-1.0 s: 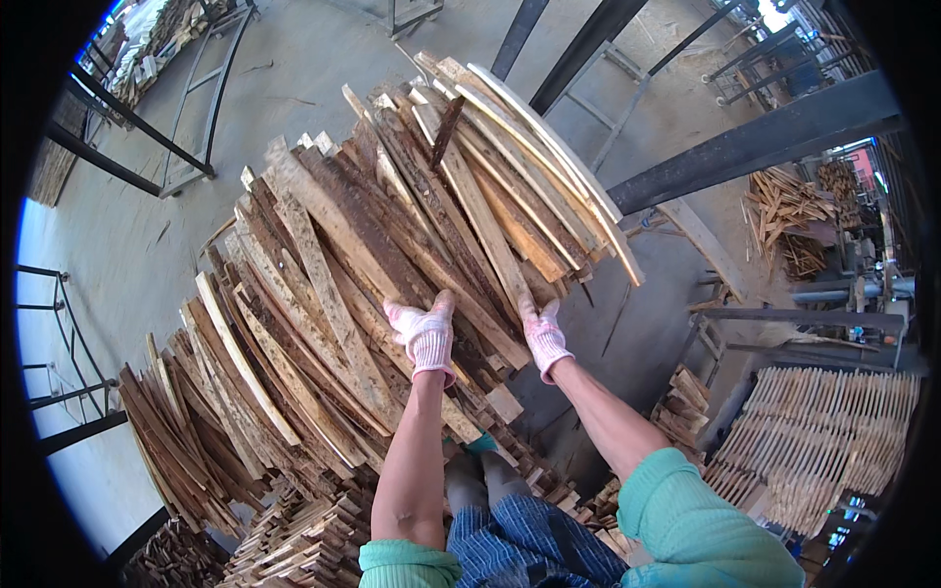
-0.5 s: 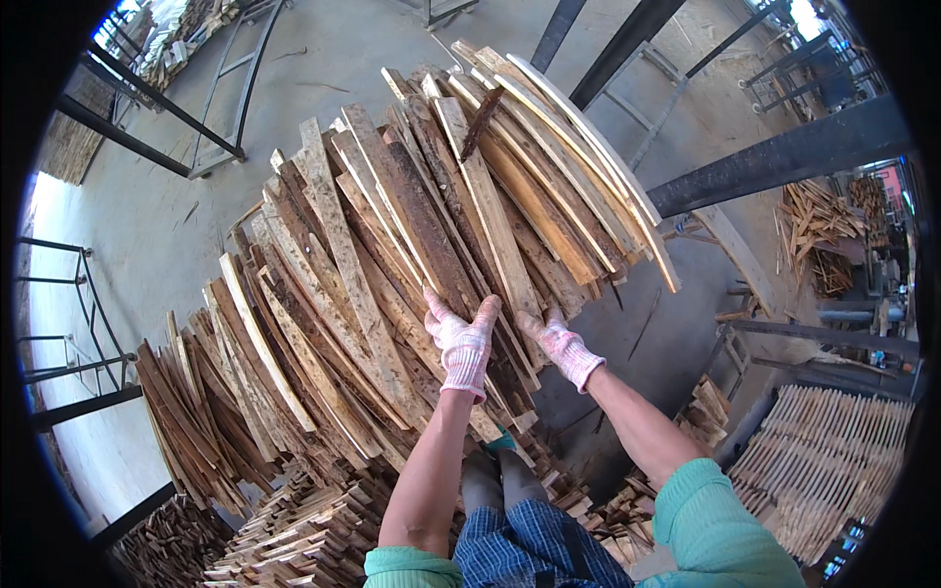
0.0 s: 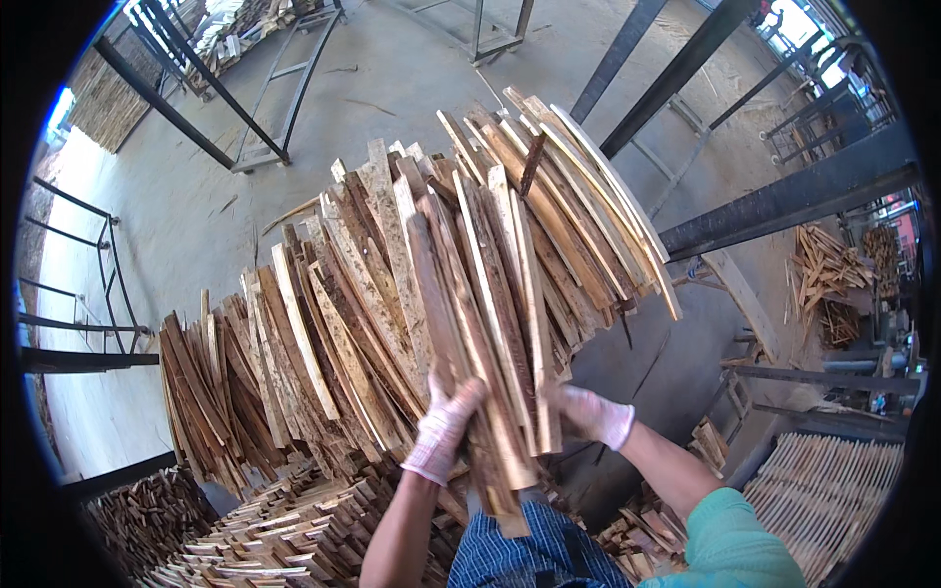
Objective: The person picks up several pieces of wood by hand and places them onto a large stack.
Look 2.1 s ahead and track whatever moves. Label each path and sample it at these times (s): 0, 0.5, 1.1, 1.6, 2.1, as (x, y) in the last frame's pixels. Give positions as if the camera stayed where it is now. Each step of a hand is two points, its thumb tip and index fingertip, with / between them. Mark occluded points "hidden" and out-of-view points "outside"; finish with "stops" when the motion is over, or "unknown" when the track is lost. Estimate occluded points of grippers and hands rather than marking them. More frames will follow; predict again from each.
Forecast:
bundle of wooden slats: (485, 331) (558, 377) (553, 461) outside hidden
left hand: (492, 378)/(435, 357) (623, 440)/(521, 412) (564, 463)/(519, 441) outside unknown
right hand: (534, 384)/(525, 373) (609, 400)/(604, 346) (557, 443)/(555, 450) outside unknown

